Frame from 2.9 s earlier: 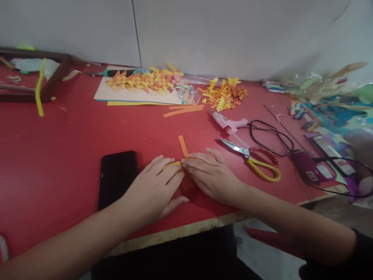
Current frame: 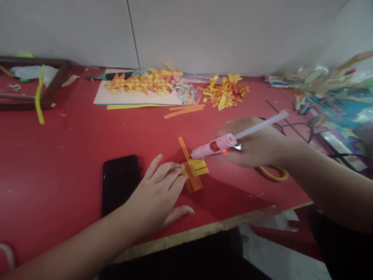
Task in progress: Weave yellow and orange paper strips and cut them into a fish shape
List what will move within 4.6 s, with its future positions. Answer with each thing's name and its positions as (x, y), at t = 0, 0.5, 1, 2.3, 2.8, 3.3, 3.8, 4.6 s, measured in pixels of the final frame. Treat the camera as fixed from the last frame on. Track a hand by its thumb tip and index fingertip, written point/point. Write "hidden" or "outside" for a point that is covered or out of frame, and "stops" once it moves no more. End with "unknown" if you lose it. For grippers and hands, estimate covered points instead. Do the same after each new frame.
pink hot glue gun: (214, 146) (218, 163) hidden hidden (233, 127) stops
left hand: (193, 209)/(186, 179) (194, 208)/(185, 176) (194, 209)/(185, 177) (167, 184)/(183, 170) (164, 182)/(179, 161) (170, 184)/(184, 173) (180, 193)/(192, 175) (185, 194)/(190, 177)
right hand: (227, 148)/(234, 150) (229, 163)/(239, 165) unknown

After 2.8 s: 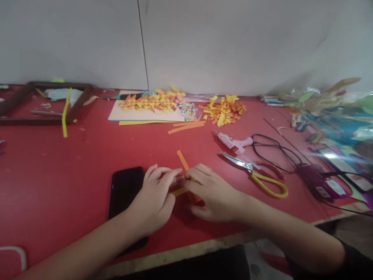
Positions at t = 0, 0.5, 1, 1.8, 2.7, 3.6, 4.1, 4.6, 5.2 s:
woven yellow and orange paper strips: (186, 185) (188, 181) (191, 181) (191, 181) (191, 178) (192, 182) (192, 180) (192, 183) (190, 187)
left hand: (166, 193)/(181, 173) (172, 196)/(185, 186) (181, 205)/(192, 188) (185, 207)/(191, 189) (183, 208)/(188, 194) (185, 211)/(191, 190) (187, 211)/(192, 189) (189, 207)/(191, 186) (192, 207)/(187, 190)
right hand: (188, 204)/(183, 192) (195, 183)/(193, 185) (197, 180)/(198, 180) (198, 180)/(197, 179) (188, 183)/(187, 179) (190, 173)/(195, 172) (196, 170)/(196, 167) (196, 176)/(195, 180) (195, 186)/(188, 186)

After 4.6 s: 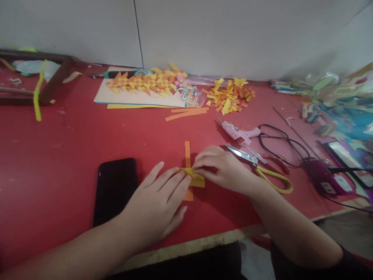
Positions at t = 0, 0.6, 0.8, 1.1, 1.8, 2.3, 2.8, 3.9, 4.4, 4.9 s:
pink hot glue gun: (237, 131) (237, 131) (237, 131) (237, 131) (237, 131) (237, 131) (237, 131) (234, 133) (236, 156) hidden
left hand: (186, 203)/(189, 181) (190, 204)/(185, 185) (193, 209)/(186, 185) (194, 212)/(188, 188) (181, 195)/(180, 172) (178, 190)/(181, 177) (184, 197)/(181, 185) (187, 203)/(185, 182) (187, 206)/(184, 182) (187, 207)/(183, 186)
right hand: (196, 170)/(194, 173) (194, 181)/(186, 180) (193, 180)/(187, 179) (190, 180)/(193, 180) (193, 175)/(189, 179) (192, 182)/(191, 186) (192, 182)/(186, 183) (258, 135)/(243, 129) (243, 165)/(232, 165) unknown

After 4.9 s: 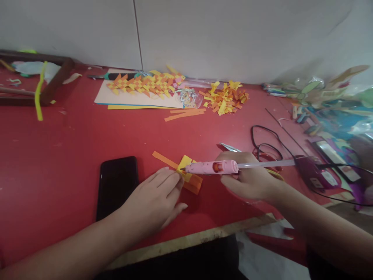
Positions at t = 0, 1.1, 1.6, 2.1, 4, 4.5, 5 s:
pink hot glue gun: hidden (213, 166) (215, 167) (216, 168) hidden hidden (221, 135)

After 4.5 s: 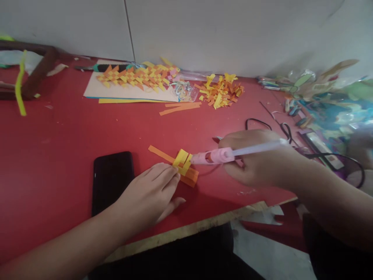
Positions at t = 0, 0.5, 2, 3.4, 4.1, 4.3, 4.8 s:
pink hot glue gun: hidden (217, 129) (216, 125) (216, 125) (232, 103) (232, 105) (217, 129)
left hand: (183, 196)/(179, 176) (182, 196)/(181, 177) (182, 194)/(179, 177) (188, 200)/(185, 170) (190, 217)/(188, 172) stops

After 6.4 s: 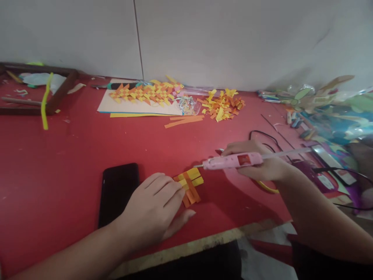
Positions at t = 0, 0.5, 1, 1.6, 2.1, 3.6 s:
pink hot glue gun: (234, 161) (219, 172) (216, 167) (236, 145) (226, 139) (224, 136)
left hand: (191, 208)/(185, 193) (183, 198)/(180, 187) (183, 203)/(181, 201) (183, 203)/(183, 199) (184, 205)/(188, 190) (191, 212)/(188, 195)
right hand: (233, 162)/(230, 161) (224, 173)/(227, 177) (226, 170)/(233, 172) (242, 147)/(240, 145) (243, 138)/(227, 130) (198, 181)/(191, 187)

